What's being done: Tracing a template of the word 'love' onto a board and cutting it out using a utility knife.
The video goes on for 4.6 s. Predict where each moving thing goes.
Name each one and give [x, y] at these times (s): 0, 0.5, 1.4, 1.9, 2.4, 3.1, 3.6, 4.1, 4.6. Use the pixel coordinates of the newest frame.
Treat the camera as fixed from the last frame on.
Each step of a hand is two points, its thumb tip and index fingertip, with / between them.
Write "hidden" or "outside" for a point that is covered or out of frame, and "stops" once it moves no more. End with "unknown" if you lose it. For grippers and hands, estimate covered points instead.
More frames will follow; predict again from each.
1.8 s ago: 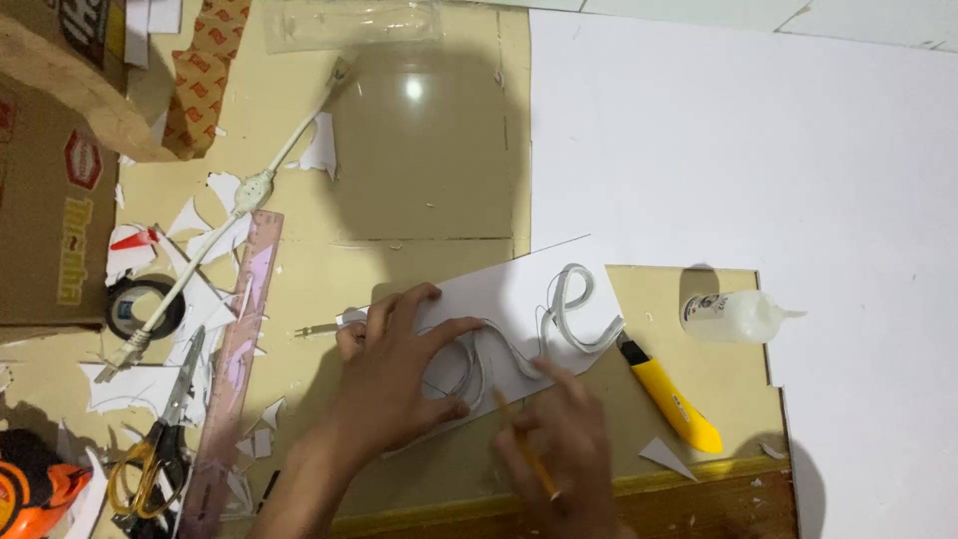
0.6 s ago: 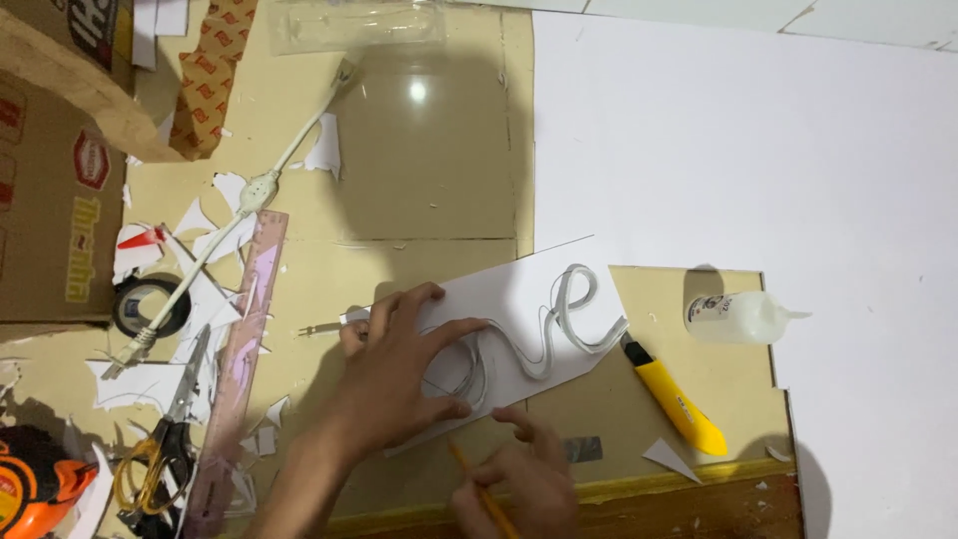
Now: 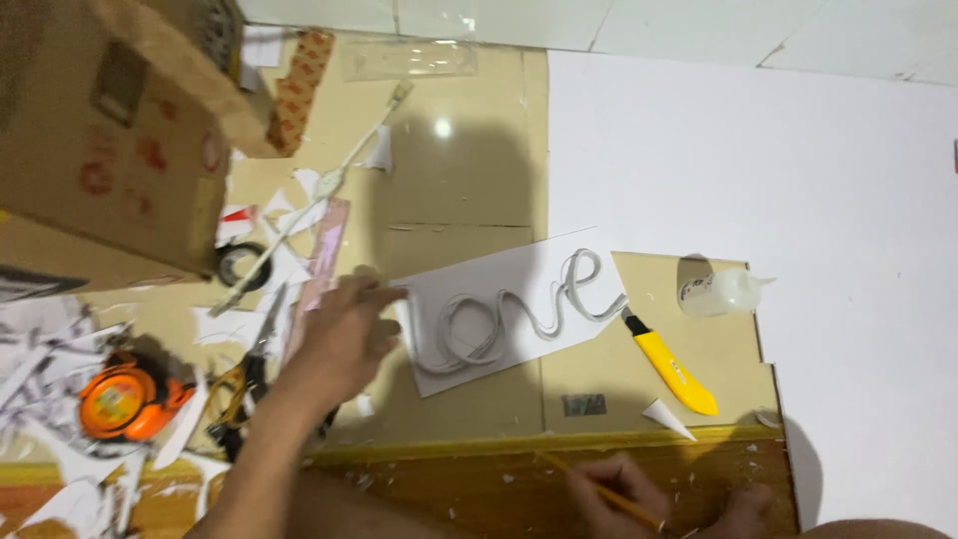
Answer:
yellow-orange pencil: [603, 491] [497, 433] [468, 410] [487, 420] [521, 411] [537, 400] [557, 401] [637, 432] [607, 459]
left hand: [388, 341]/[402, 293] [412, 331]/[414, 284] [433, 331]/[418, 281] [432, 346]/[418, 286] [434, 344]/[430, 275] [436, 341]/[430, 276] [435, 340]/[431, 276] [437, 338]/[431, 274] [491, 358]/[491, 300]
right hand: [577, 481]/[583, 488] [465, 422]/[472, 430] [442, 399]/[447, 402] [459, 411]/[463, 417] [493, 403]/[501, 415] [507, 392]/[516, 399] [528, 391]/[537, 399] [615, 406]/[613, 406] [587, 446]/[586, 440]

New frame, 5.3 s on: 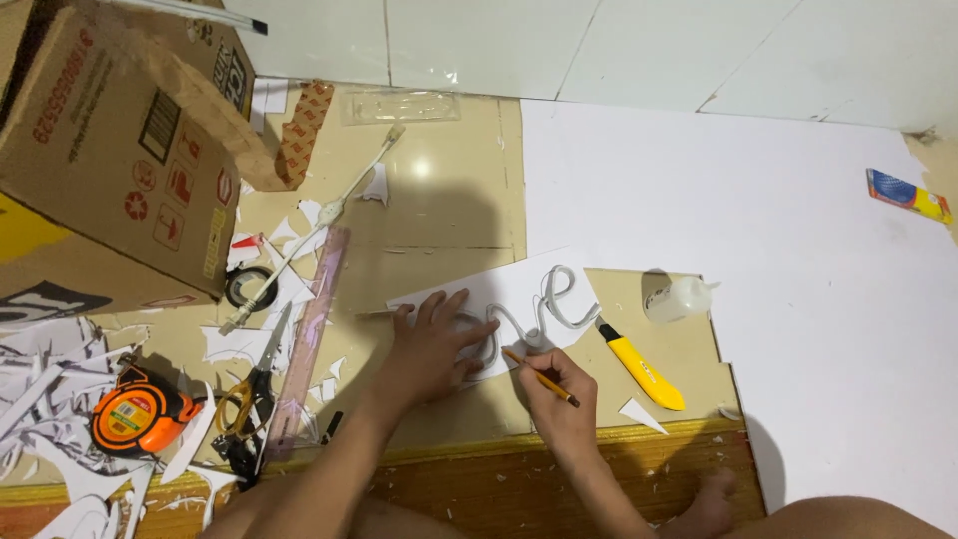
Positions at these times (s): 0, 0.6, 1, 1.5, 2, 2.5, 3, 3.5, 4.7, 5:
yellow-orange pencil: [542, 379] [526, 409] [549, 334] [545, 329] [544, 322] [546, 324] [545, 325] [550, 334] [553, 340] [563, 351]
right hand: [524, 373]/[522, 378] [505, 403]/[510, 410] [526, 335]/[531, 340] [522, 331]/[527, 336] [526, 325]/[529, 330] [525, 326]/[526, 331] [527, 326]/[529, 330] [528, 332]/[532, 336] [534, 340]/[533, 341] [536, 350]/[543, 357]

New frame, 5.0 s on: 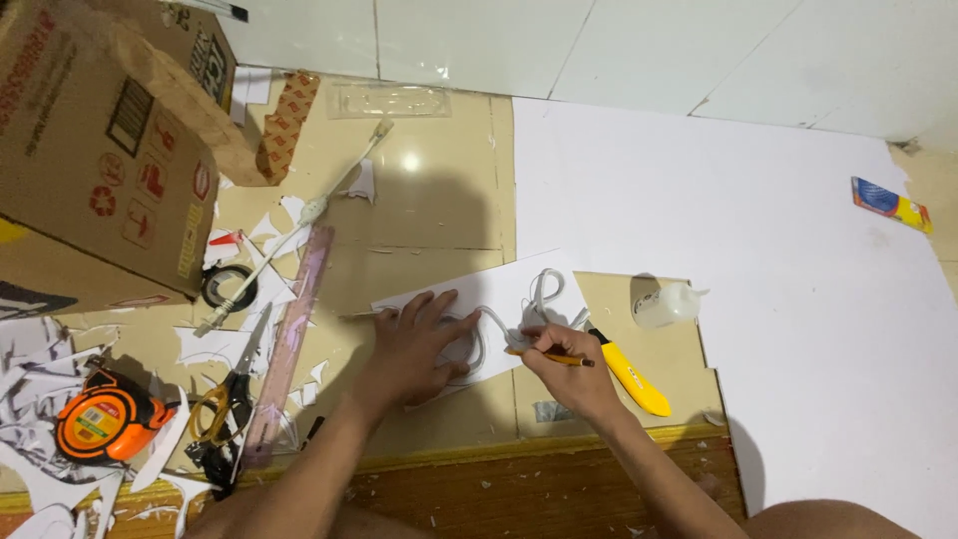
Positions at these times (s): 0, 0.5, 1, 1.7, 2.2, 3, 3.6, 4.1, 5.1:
yellow-orange pencil: [551, 356] [555, 356] [559, 351] [575, 345] [716, 408] [691, 410] [687, 419] [669, 417] [617, 385]
left hand: [465, 365]/[474, 321] [466, 366]/[476, 320] [465, 365]/[475, 320] [470, 366]/[478, 320] [459, 372]/[476, 326] [621, 411]/[631, 403] [618, 411]/[632, 401] [615, 414]/[622, 402] [495, 335]/[495, 324]
right hand: [523, 355]/[531, 362] [531, 357]/[539, 361] [538, 356]/[540, 360] [543, 353]/[551, 357] [668, 407]/[674, 414] [655, 417]/[665, 422] [665, 430]/[676, 436] [645, 422]/[656, 427] [580, 381]/[589, 390]

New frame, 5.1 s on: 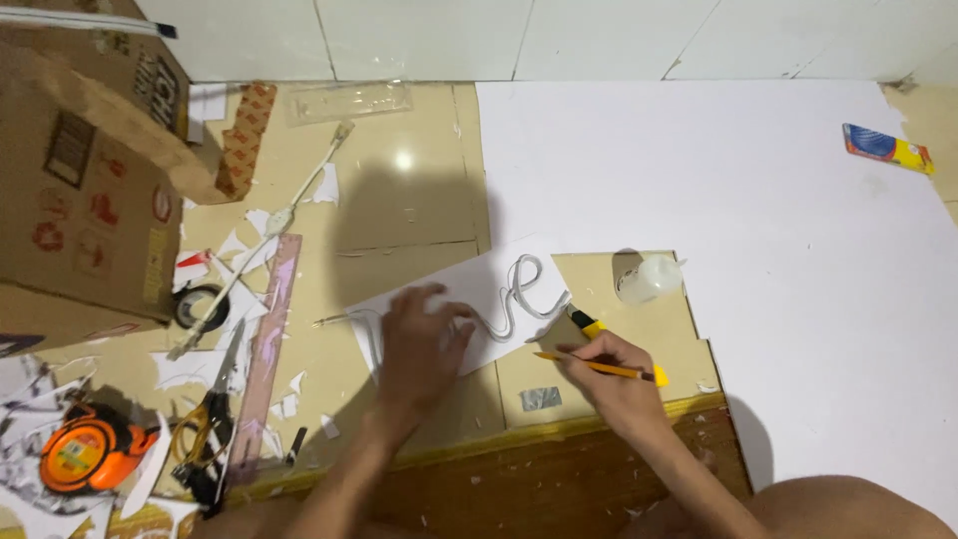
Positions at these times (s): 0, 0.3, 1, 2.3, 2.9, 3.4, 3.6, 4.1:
yellow-orange pencil: [599, 367] [563, 345] [547, 336] [534, 392] [536, 389] [555, 327] [554, 325] [559, 333]
left hand: [470, 329]/[469, 317] [485, 330]/[469, 294] [482, 329]/[442, 279] [485, 331]/[437, 278] [486, 333]/[440, 279] [493, 334]/[478, 295] stops
right hand: [561, 366]/[571, 374] [524, 334]/[529, 336] [527, 327]/[527, 339] [510, 379]/[519, 386] [512, 380]/[519, 384] [531, 320]/[536, 328] [529, 318]/[535, 323] [532, 326]/[536, 333]

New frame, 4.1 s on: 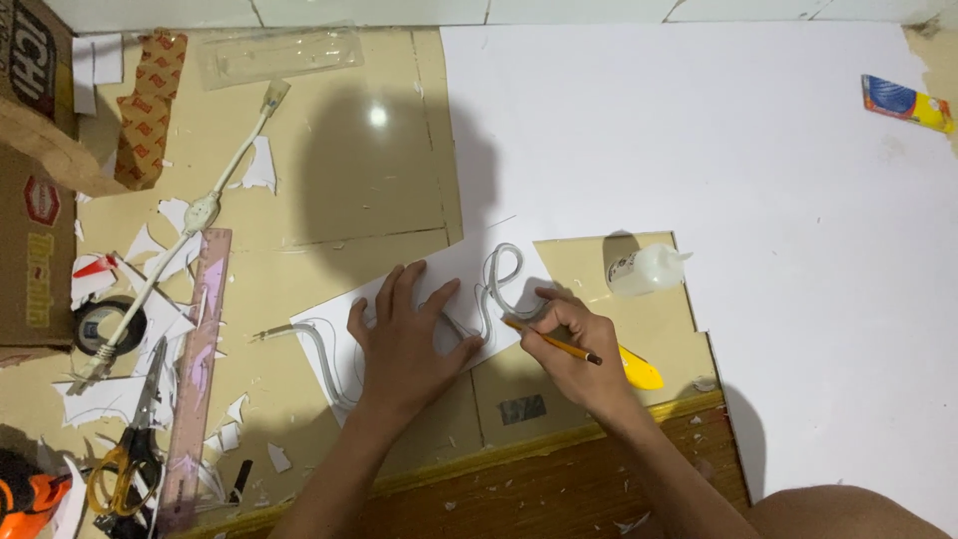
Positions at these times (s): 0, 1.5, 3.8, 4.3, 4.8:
white board with cursive 'love' strip: [422, 319] [368, 341] [363, 395] [320, 386] [358, 386]
yellow-orange pencil: [552, 341] [587, 393] outside outside [557, 520]
left hand: [482, 335]/[455, 286] [386, 417]/[397, 282] outside [281, 397]/[181, 384] [264, 419]/[183, 362]
right hand: [521, 334]/[526, 340] [551, 397]/[550, 391] outside unknown

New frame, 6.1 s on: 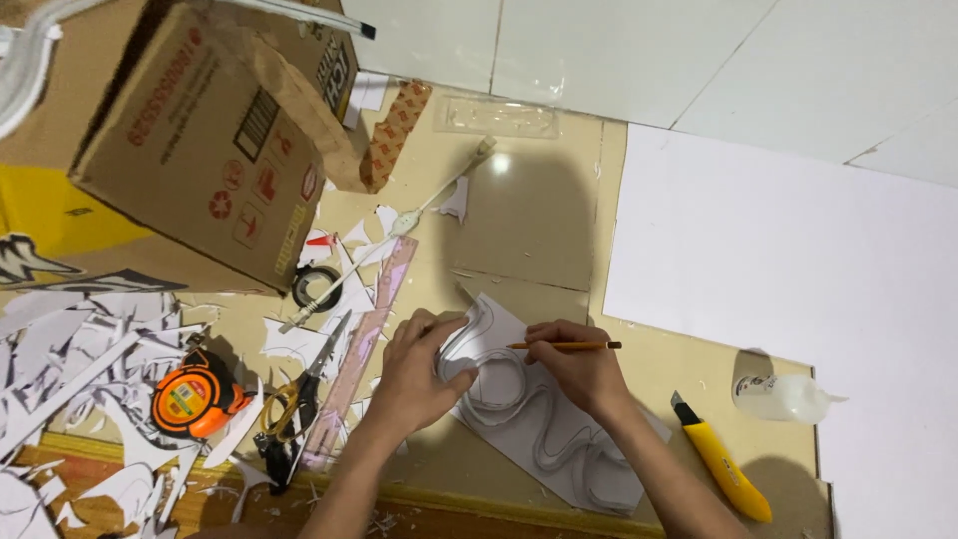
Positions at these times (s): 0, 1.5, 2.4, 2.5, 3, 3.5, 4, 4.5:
yellow-orange pencil: [566, 346] [587, 364] [599, 370] [603, 370] [617, 379] [628, 414] [621, 433] [614, 443]
right hand: [531, 347]/[521, 344] [556, 367]/[552, 376] [567, 378]/[564, 392] [571, 377]/[567, 392] [583, 380]/[582, 397] [584, 403]/[590, 422] [571, 422]/[590, 440] [580, 448]/[574, 451]

